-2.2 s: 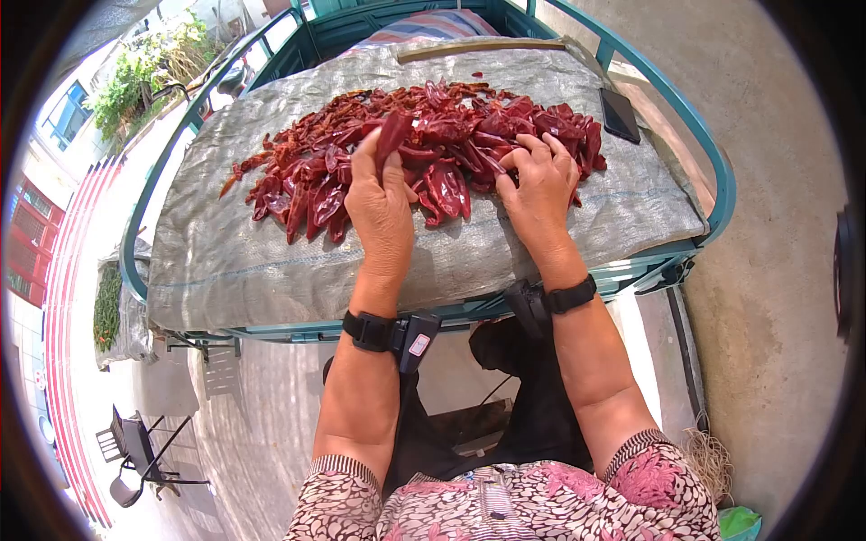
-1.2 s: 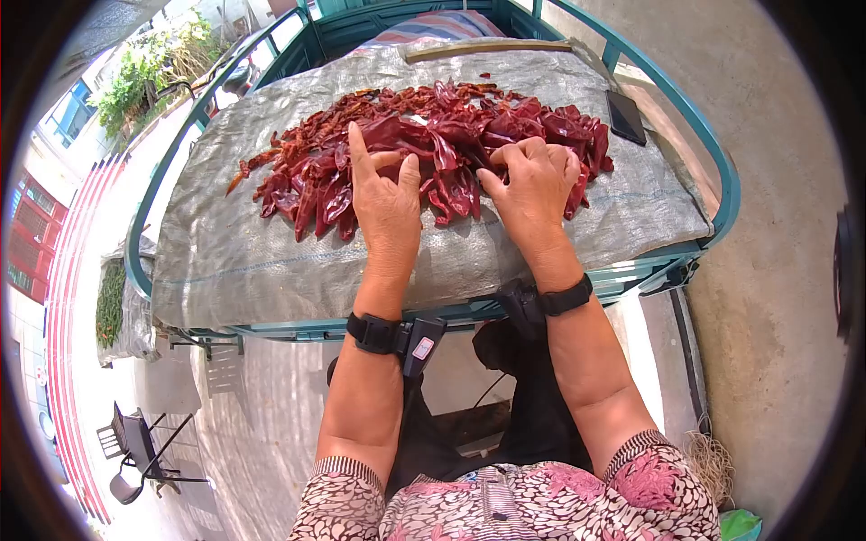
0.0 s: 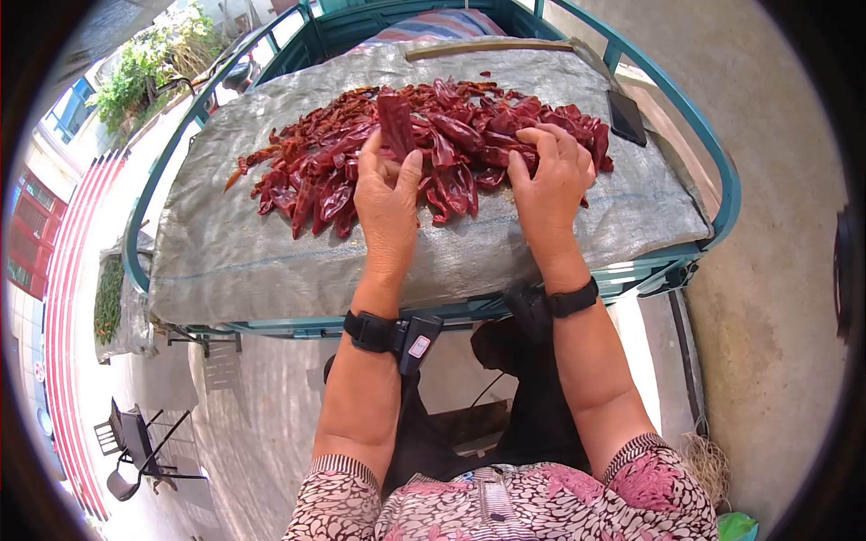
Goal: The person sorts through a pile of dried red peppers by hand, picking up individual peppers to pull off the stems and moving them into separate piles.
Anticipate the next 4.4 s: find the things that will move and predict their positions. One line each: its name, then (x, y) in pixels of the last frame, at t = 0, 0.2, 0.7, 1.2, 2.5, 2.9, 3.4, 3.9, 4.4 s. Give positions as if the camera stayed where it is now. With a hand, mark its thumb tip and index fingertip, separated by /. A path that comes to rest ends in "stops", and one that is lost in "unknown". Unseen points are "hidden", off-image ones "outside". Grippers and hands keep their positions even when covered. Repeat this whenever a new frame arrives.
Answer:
long dark red dried pepper: (395, 126) (407, 140) (403, 132) (403, 132) hidden hidden hidden hidden hidden
long red dried pepper: hidden hidden (477, 144) (423, 164) hidden hidden hidden hidden hidden
broad red dried pepper: hidden hidden hidden hidden (438, 152) (347, 147) hidden hidden hidden
broad dark red dried pepper: hidden hidden hidden hidden hidden (497, 130) (419, 152) (381, 143) (378, 149)
left hand: (414, 157)/(381, 133) (409, 158)/(384, 130) (459, 173)/(445, 148) (402, 151)/(409, 148) (455, 182)/(452, 196) (373, 147)/(341, 136) (421, 167)/(395, 122) (378, 162)/(340, 137) (450, 170)/(441, 159)
right hand: (512, 155)/(521, 138) (516, 161)/(526, 144) (508, 154)/(512, 146) (480, 163)/(488, 152) (497, 145)/(507, 135) (509, 145)/(508, 130) (461, 188)/(444, 157) (569, 171)/(585, 156) (569, 149)/(577, 148)

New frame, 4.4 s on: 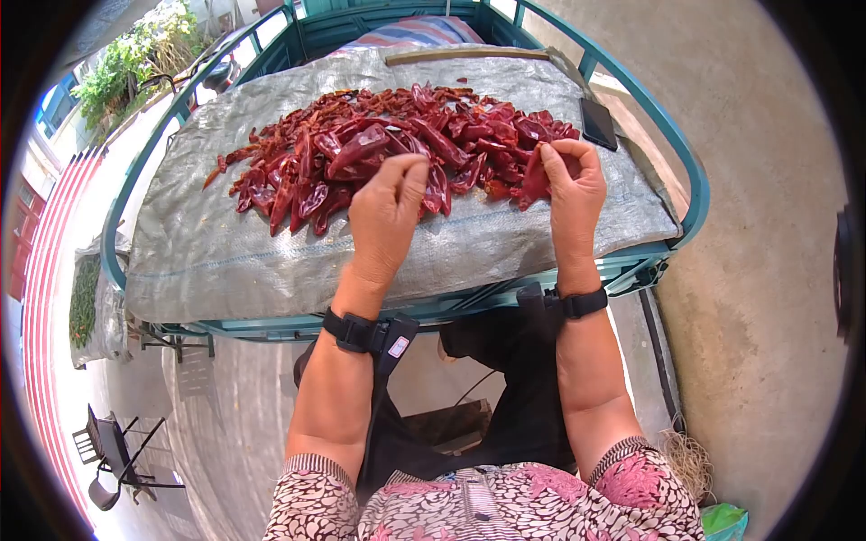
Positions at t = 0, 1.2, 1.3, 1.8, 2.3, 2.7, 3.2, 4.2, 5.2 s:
orange-red dried pepper: hidden hidden hidden (474, 154) (416, 164) (394, 177) (362, 166) hidden hidden
long dark red dried pepper: hidden hidden hidden hidden hidden hidden hidden (426, 144) (425, 161)
left hand: (427, 168)/(418, 158) (320, 155)/(304, 137) (310, 153)/(298, 133) (351, 148)/(338, 131) (336, 168)/(334, 128) (387, 198)/(379, 165) (364, 182)/(346, 169) (357, 185)/(344, 182) (349, 187)/(346, 191)
right hand: (541, 150)/(549, 150) (485, 198)/(486, 181) (483, 191)/(484, 174) (474, 164)/(479, 144) (433, 175)/(439, 156) (434, 166)/(437, 161) (460, 163)/(462, 139) (447, 165)/(450, 156) (449, 176)/(446, 175)

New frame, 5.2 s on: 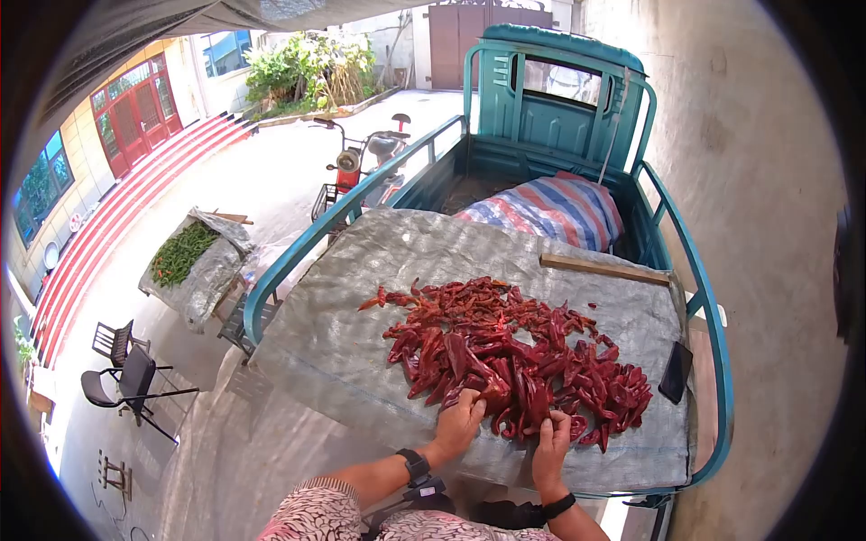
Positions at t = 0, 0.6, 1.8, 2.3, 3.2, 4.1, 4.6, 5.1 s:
long dark red dried pepper: (537, 402) (526, 386) hidden hidden hidden hidden hidden hidden
wide glossy red dried pepper: hidden hidden (559, 356) (504, 369) hidden hidden hidden hidden
red dried pepper: hidden hidden hidden hidden (569, 369) (559, 356) (552, 365) hidden
left hand: (482, 401)/(477, 396) (508, 393)/(515, 347) (507, 366)/(514, 352) (502, 346)/(506, 352) (571, 371)/(568, 368) (560, 351)/(557, 344) (550, 358)/(551, 339) (562, 364)/(566, 347)
right hand: (546, 420)/(545, 416) (545, 402)/(548, 392) (565, 377)/(572, 371) (542, 391)/(547, 380) (574, 385)/(574, 375) (560, 373)/(577, 347) (594, 367)/(603, 350) (610, 359)/(614, 359)

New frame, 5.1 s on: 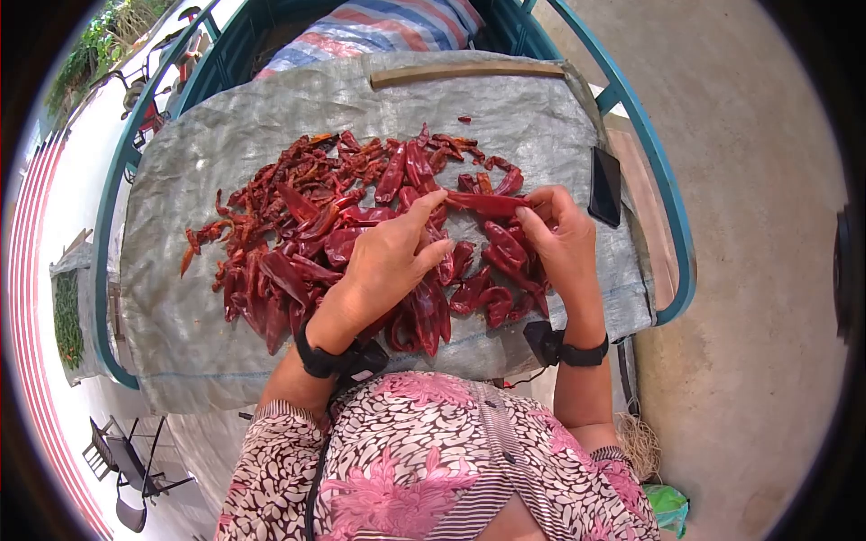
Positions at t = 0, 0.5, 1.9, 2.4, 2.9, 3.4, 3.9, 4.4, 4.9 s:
slender red dried pepper: (487, 204) (396, 185) hidden hidden hidden hidden hidden hidden hidden
wrinkled red dried pepper: hidden hidden hidden hidden (479, 260) (454, 221) hidden hidden hidden
short dark red dried pepper: hidden hidden hidden hidden hidden hidden (522, 275) (523, 278) (510, 289)
left hand: (445, 242)/(443, 209) (401, 222)/(388, 188) (454, 263)/(462, 232) (426, 226)/(412, 181) (469, 266)/(471, 245) (450, 247)/(448, 207) (466, 275)/(471, 248) (447, 242)/(452, 218) (486, 304)/(491, 264)
right hand: (521, 212)/(527, 208) (498, 215)/(502, 202) (509, 261)/(514, 253) (513, 281)/(520, 265) (500, 286)/(502, 273) (542, 303)/(552, 293) (535, 306)/(541, 293) (530, 283)/(537, 265) (534, 276)/(534, 268)

